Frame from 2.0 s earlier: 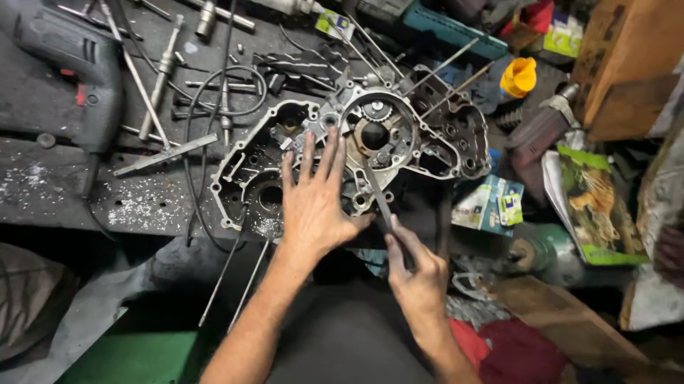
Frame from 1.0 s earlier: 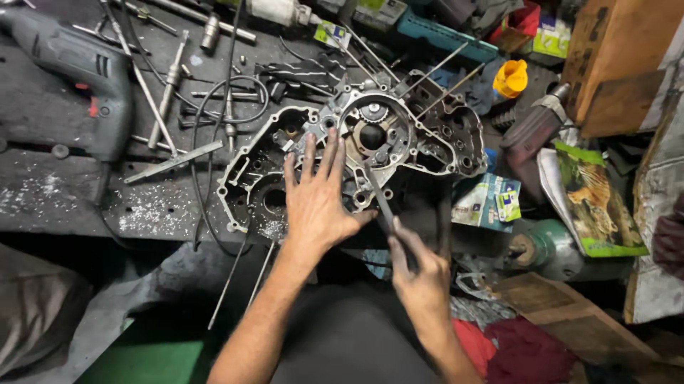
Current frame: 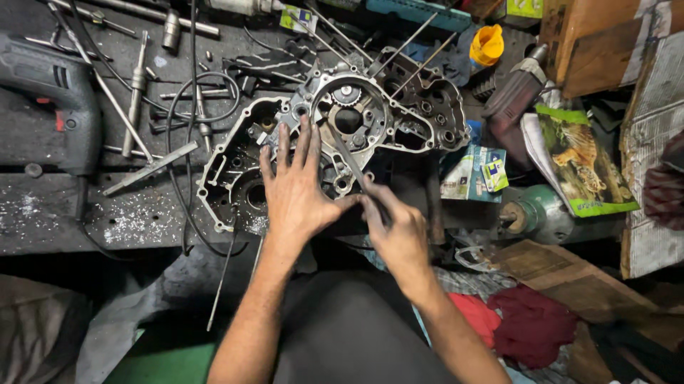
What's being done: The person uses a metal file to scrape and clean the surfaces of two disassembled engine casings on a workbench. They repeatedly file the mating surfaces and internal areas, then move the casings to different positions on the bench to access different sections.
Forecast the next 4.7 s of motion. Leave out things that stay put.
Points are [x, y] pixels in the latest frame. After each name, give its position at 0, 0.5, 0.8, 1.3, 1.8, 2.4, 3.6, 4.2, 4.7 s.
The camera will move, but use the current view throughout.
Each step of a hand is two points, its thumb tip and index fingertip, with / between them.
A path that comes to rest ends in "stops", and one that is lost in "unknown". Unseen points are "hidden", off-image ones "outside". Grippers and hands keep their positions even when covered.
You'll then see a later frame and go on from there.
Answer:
flat metal file: [353, 169] [364, 186] [365, 188] [350, 153] [371, 195] [365, 187] [373, 157] [356, 178] [468, 196]
silver engine casing with gear: [342, 123] [345, 122] [345, 122] [344, 122] [344, 122] [343, 123] [335, 123] [332, 121] [320, 123]
right hand: [368, 207]/[369, 188] [372, 203]/[374, 183] [371, 204]/[373, 185] [372, 200]/[374, 182] [378, 209]/[379, 189] [376, 203]/[379, 189] [385, 182]/[388, 164] [367, 214]/[368, 196] [465, 227]/[480, 210]

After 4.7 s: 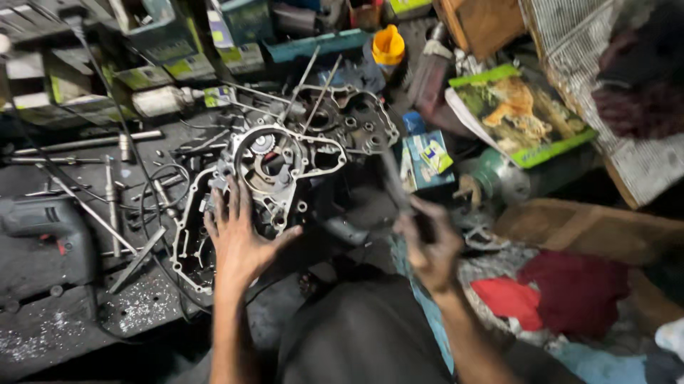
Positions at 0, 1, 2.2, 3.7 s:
flat metal file: [398, 190] [445, 204] [449, 154] [298, 184]
silver engine casing with gear: [267, 171] [197, 191] [235, 135] [312, 104]
left hand: [300, 233]/[236, 177] [193, 103]/[136, 96] [351, 134]/[378, 56] [258, 320]/[213, 313]
right hand: [407, 219]/[412, 199] [445, 229]/[449, 215] [452, 182]/[455, 168] [315, 198]/[305, 170]

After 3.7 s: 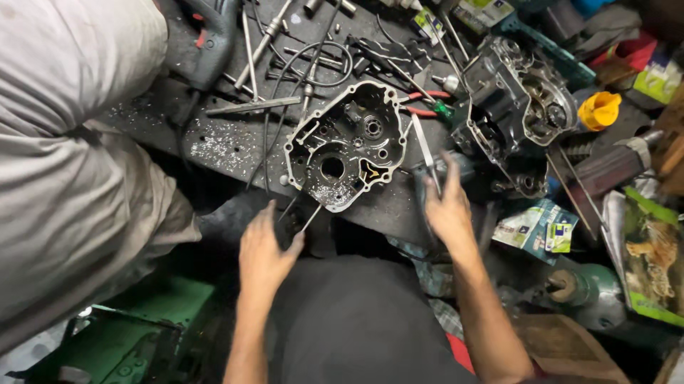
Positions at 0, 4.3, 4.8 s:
right hand: [429, 182]/[445, 153] outside outside

